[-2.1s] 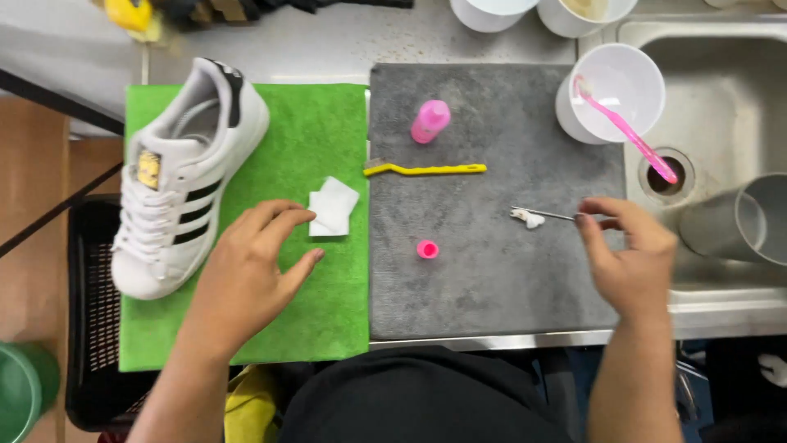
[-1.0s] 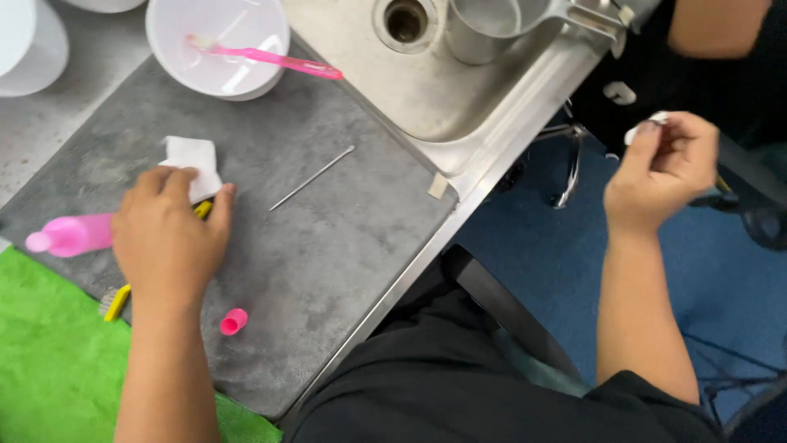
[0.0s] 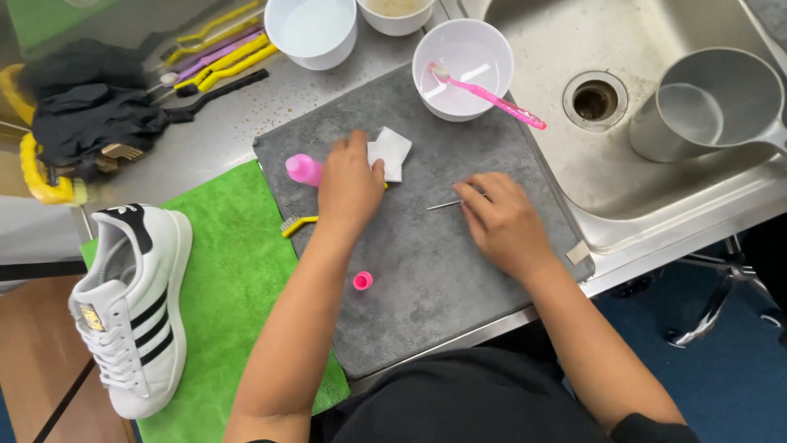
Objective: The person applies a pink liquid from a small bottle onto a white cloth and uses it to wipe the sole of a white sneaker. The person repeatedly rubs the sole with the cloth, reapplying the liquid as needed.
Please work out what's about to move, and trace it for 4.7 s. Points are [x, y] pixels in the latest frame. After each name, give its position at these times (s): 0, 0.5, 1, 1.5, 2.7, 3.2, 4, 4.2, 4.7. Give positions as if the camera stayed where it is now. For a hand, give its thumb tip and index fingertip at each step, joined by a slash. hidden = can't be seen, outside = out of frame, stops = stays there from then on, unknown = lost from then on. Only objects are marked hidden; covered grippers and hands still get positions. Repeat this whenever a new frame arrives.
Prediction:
pink bottle cap: [362, 281] [362, 281] [362, 281] [362, 281] [362, 281] [362, 281] [362, 281] [365, 284] [284, 186]
thin metal pick tool: [453, 203] [485, 188] [449, 225] [449, 253] hidden hidden hidden hidden hidden
white cotton pad: [392, 145] [399, 166] [389, 256] [372, 283] [358, 289] [368, 282] [397, 251] [438, 235] [432, 238]
left hand: [377, 164]/[366, 143] [378, 180]/[383, 166] [381, 264]/[383, 252] [340, 284]/[350, 291] [344, 284]/[335, 281] [357, 277]/[355, 271] [367, 287]/[356, 244] [367, 291]/[366, 272] [294, 196]/[284, 180]
right hand: [468, 206]/[461, 192] [491, 194]/[482, 192] [405, 247]/[407, 242] [405, 279]/[393, 286] [367, 290]/[361, 276] [380, 277]/[368, 281] [413, 249]/[399, 255] [449, 233]/[440, 240] [445, 234]/[436, 241]

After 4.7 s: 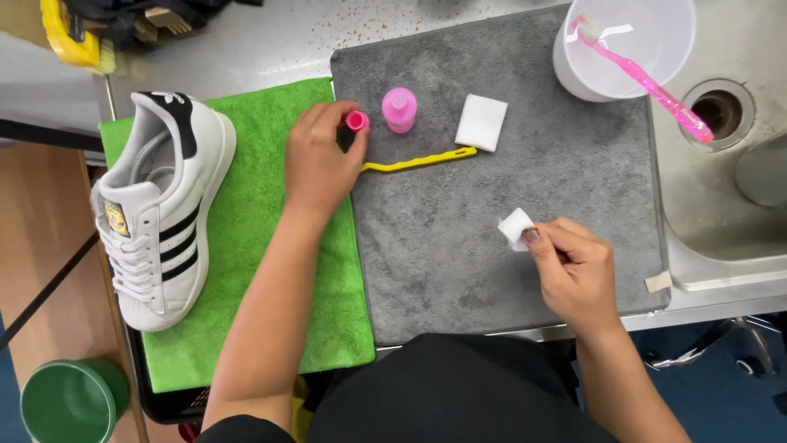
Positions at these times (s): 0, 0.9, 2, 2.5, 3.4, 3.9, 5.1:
small pink bottle: [398, 110] [398, 110] [398, 110] [398, 110] [376, 93] [373, 153] [408, 159]
white cotton pad: [515, 228] [439, 275] [386, 301] [411, 189] hidden hidden [461, 148]
left hand: [363, 135]/[358, 114] [431, 281]/[434, 267] [375, 307]/[380, 291] [409, 215]/[420, 192] [378, 106]/[372, 72] [388, 171]/[364, 132] [413, 172]/[406, 124]
right hand: [533, 228]/[518, 233] [449, 272]/[431, 273] [402, 302]/[385, 285] [414, 188]/[410, 187] unknown

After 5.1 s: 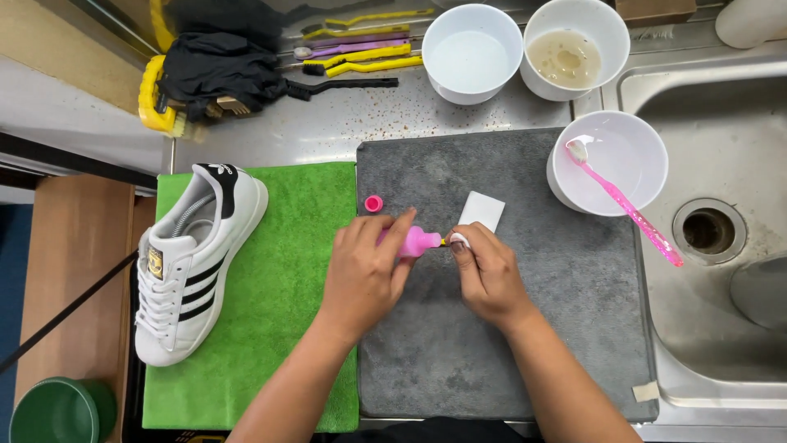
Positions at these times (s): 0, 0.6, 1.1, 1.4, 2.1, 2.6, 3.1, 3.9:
small pink bottle: [412, 241] [396, 249] [378, 245] [372, 250] [380, 254] [387, 258] [399, 265] [407, 255]
white cotton pad: [459, 240] [446, 237] [428, 252] [432, 267] [433, 266] [431, 269] [451, 257] [442, 253]
left hand: [415, 254]/[412, 213] [432, 256]/[410, 240] [413, 251]/[403, 243] [407, 261]/[398, 251] [418, 265]/[405, 253] [425, 263]/[411, 250] [426, 272]/[413, 256] [416, 270]/[404, 236]
right hand: [458, 238]/[445, 243] [453, 244]/[448, 230] [441, 251]/[432, 250] [466, 246]/[442, 215] [435, 260]/[430, 241] [435, 264]/[421, 252] [442, 250]/[437, 249] [440, 252]/[434, 249]

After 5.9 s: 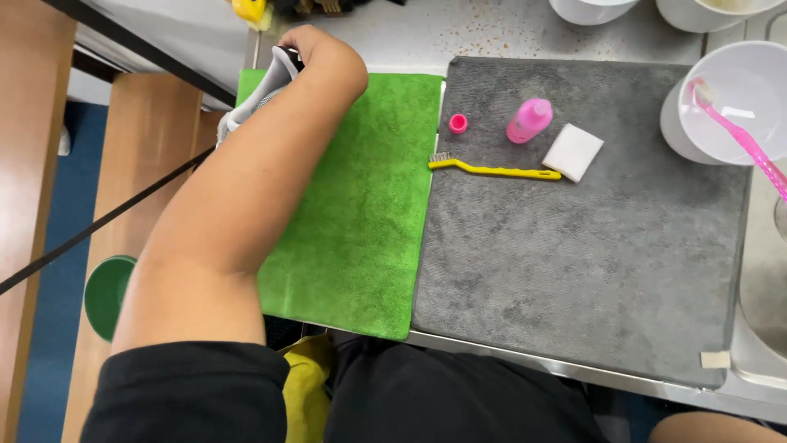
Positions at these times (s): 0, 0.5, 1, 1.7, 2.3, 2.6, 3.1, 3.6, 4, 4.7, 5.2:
white sneaker with black stripes: [256, 98] [210, 355] [335, 332] [331, 299] [363, 310] [353, 303] [372, 304] [374, 321] [378, 336] [363, 359] [353, 376]
thin metal pick tool: hidden hidden hidden hidden hidden hidden [610, 228] [644, 246] [637, 254] [621, 272] [635, 279]
white cotton pad: hidden [657, 280] [520, 281] [540, 264] [470, 224] [480, 212] [446, 207] hidden hidden hidden hidden
left hand: [329, 110]/[313, 94] [240, 316]/[247, 177] [347, 304]/[402, 211] [310, 188]/[425, 205] [350, 223]/[436, 207] [348, 213]/[429, 203] [385, 218]/[427, 206] [434, 221]/[435, 217] [436, 224]/[425, 231] [420, 243]/[427, 234] [424, 246]/[419, 244]

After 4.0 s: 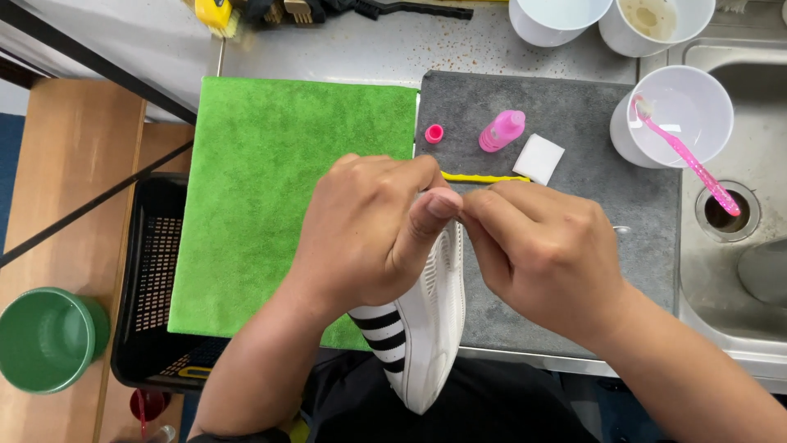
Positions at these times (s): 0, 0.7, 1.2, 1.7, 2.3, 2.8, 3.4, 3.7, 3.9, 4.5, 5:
white sneaker with black stripes: [416, 314] [411, 326] [407, 334] [401, 344] [395, 349] [390, 352] [399, 360] [392, 371] [388, 376] [382, 371] [368, 379]
thin metal pick tool: [621, 229] [613, 245] [624, 250] [622, 258] [630, 239] [623, 240] [657, 271] [637, 282] [631, 291] [593, 277] [627, 273]
left hand: [451, 205]/[420, 221] [445, 220]/[425, 224] [444, 226]/[417, 234] [436, 239]/[418, 238] [438, 236]/[397, 245] [436, 230]/[395, 245] [450, 245]/[404, 252] [449, 246]/[400, 260] [440, 244]/[394, 260] [421, 233]/[398, 251] [399, 242]/[373, 266]
right hand: [468, 208]/[478, 227] [456, 220]/[461, 229] [463, 224]/[487, 249] [462, 230]/[480, 251] [452, 237]/[457, 238] [459, 236]/[467, 240] [475, 254]/[470, 255] [462, 272]/[456, 272] [450, 275]/[450, 279] [431, 269]/[433, 277] [443, 254]/[439, 273]

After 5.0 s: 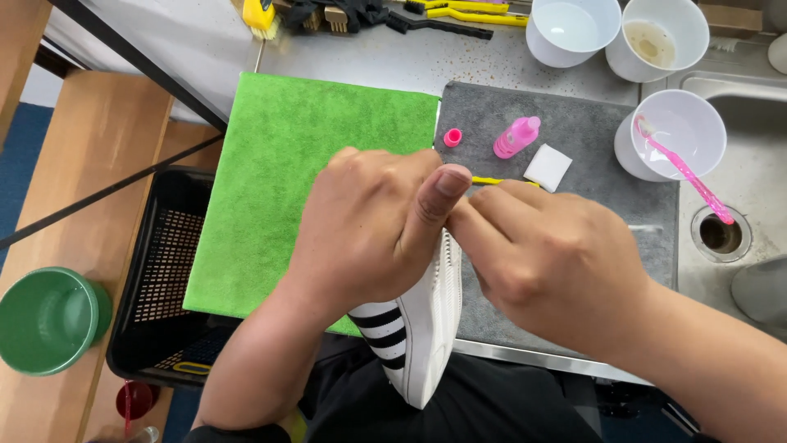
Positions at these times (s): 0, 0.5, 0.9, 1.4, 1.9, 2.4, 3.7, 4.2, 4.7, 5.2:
white sneaker with black stripes: [412, 313] [373, 263] [402, 263] [418, 249] [409, 238] [406, 236] [399, 241] [393, 240] [394, 238] [385, 236]
thin metal pick tool: [643, 228] [614, 220] [592, 215] [568, 208] hidden hidden [537, 212] hidden hidden hidden
white cotton pad: hidden [454, 211] [414, 220] [417, 210] [451, 201] [407, 201] [385, 218] [476, 209] [418, 200] [455, 210]
left hand: [457, 178]/[414, 223] [296, 214]/[371, 197] [370, 215]/[391, 212] [409, 202]/[406, 209] [368, 177]/[399, 198] [374, 184]/[398, 197] [360, 175]/[398, 192] [305, 176]/[378, 193] [303, 181]/[373, 196] [281, 174]/[364, 192]
right hand: [478, 215]/[472, 234] [470, 213]/[465, 216] [426, 223]/[427, 220] [438, 214]/[432, 218] [460, 194]/[458, 205] [421, 206]/[420, 208] [404, 218]/[399, 227] [479, 202]/[469, 218] [438, 192]/[429, 204] [464, 208]/[454, 200]

